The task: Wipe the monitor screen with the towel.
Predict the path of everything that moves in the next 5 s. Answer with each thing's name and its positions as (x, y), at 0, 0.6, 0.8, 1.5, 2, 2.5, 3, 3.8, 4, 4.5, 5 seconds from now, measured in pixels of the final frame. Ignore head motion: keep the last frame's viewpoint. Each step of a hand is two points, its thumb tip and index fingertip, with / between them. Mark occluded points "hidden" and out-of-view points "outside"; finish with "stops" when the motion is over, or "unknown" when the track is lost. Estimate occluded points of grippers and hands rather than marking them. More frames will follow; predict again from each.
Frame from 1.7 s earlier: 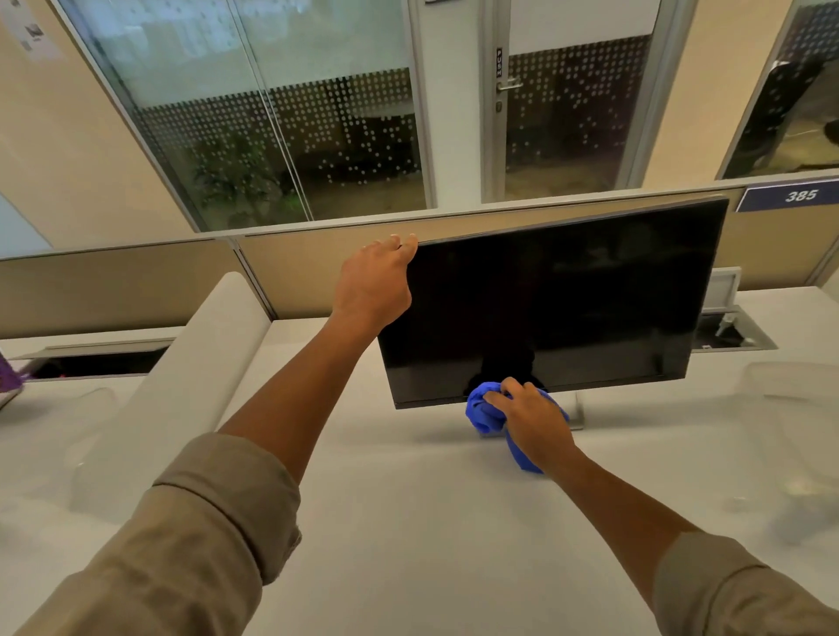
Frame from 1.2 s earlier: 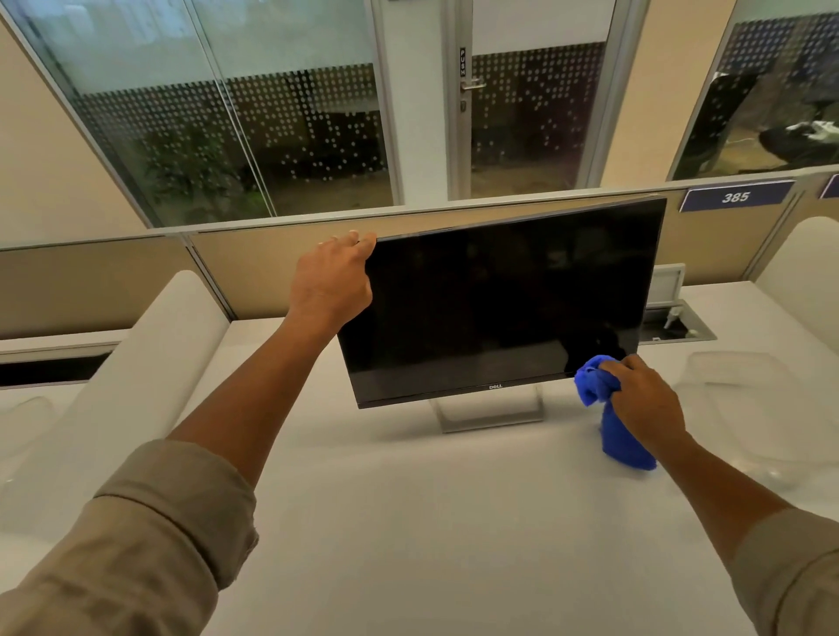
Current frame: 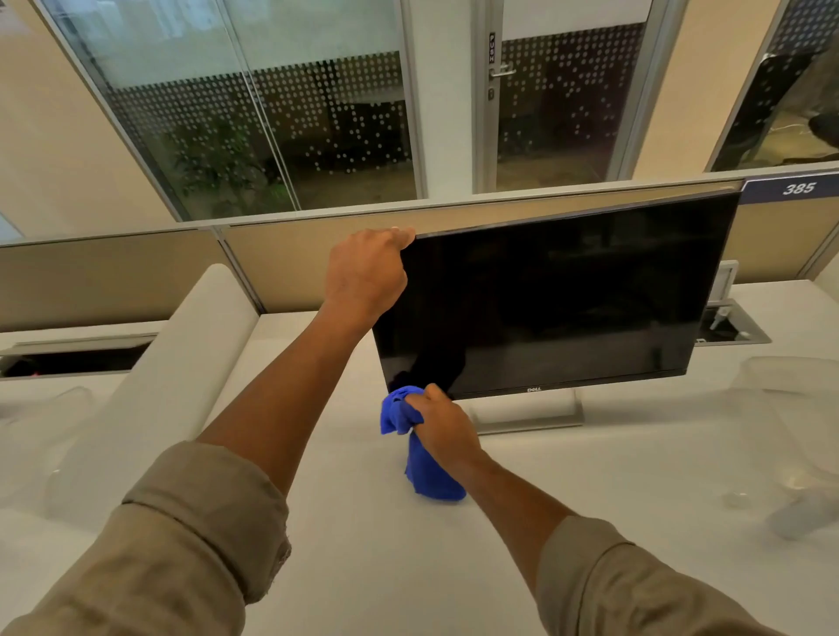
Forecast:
blue towel: (416, 443) (411, 378) (451, 322) (537, 274) (472, 283) (641, 257) (660, 294) (453, 341) (409, 355) (476, 401) (601, 362)
left hand: (375, 254)/(407, 225) (380, 261)/(409, 224) (379, 269)/(407, 228) (385, 267)/(406, 228) (389, 271)/(409, 231) (390, 272)/(404, 236) (398, 268)/(410, 233) (382, 264)/(406, 233) (371, 260)/(409, 226) (368, 256)/(412, 221) (407, 257)/(413, 225)
right hand: (413, 415)/(411, 413) (417, 358)/(416, 338) (469, 294)/(469, 272) (544, 247)/(542, 212) (489, 247)/(482, 222) (689, 221)/(683, 188) (707, 268)/(721, 253) (471, 323)/(477, 302) (421, 353)/(412, 330) (499, 404)/(491, 383) (625, 349)/(631, 331)

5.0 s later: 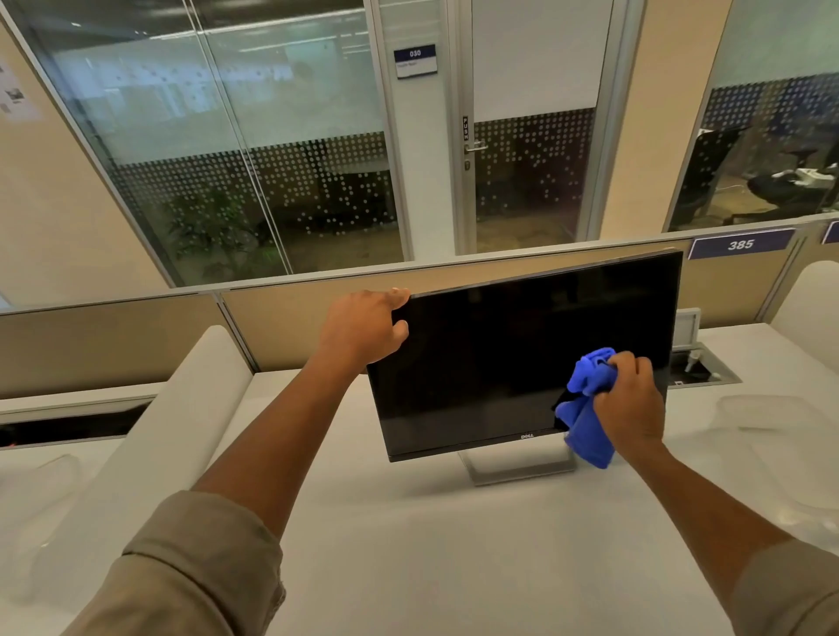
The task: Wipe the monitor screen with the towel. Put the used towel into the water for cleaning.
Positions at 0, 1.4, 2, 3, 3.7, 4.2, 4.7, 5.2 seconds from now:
blue towel: (586, 407) (578, 460) (555, 460) (590, 526) (774, 433) (789, 415) (775, 449) (788, 425)
left hand: (403, 315)/(407, 287) (379, 333)/(406, 285) (471, 394)/(473, 343) (601, 555)/(581, 533) (774, 442)/(748, 421) (779, 415)/(763, 393) (778, 430)/(766, 419) (791, 450)/(776, 442)
right hand: (606, 393)/(610, 376) (581, 444)/(573, 423) (569, 433)/(567, 414) (611, 474)/(615, 451) (820, 397)/(836, 410) (822, 391)/outside (787, 417)/(794, 415) (798, 407)/(800, 401)

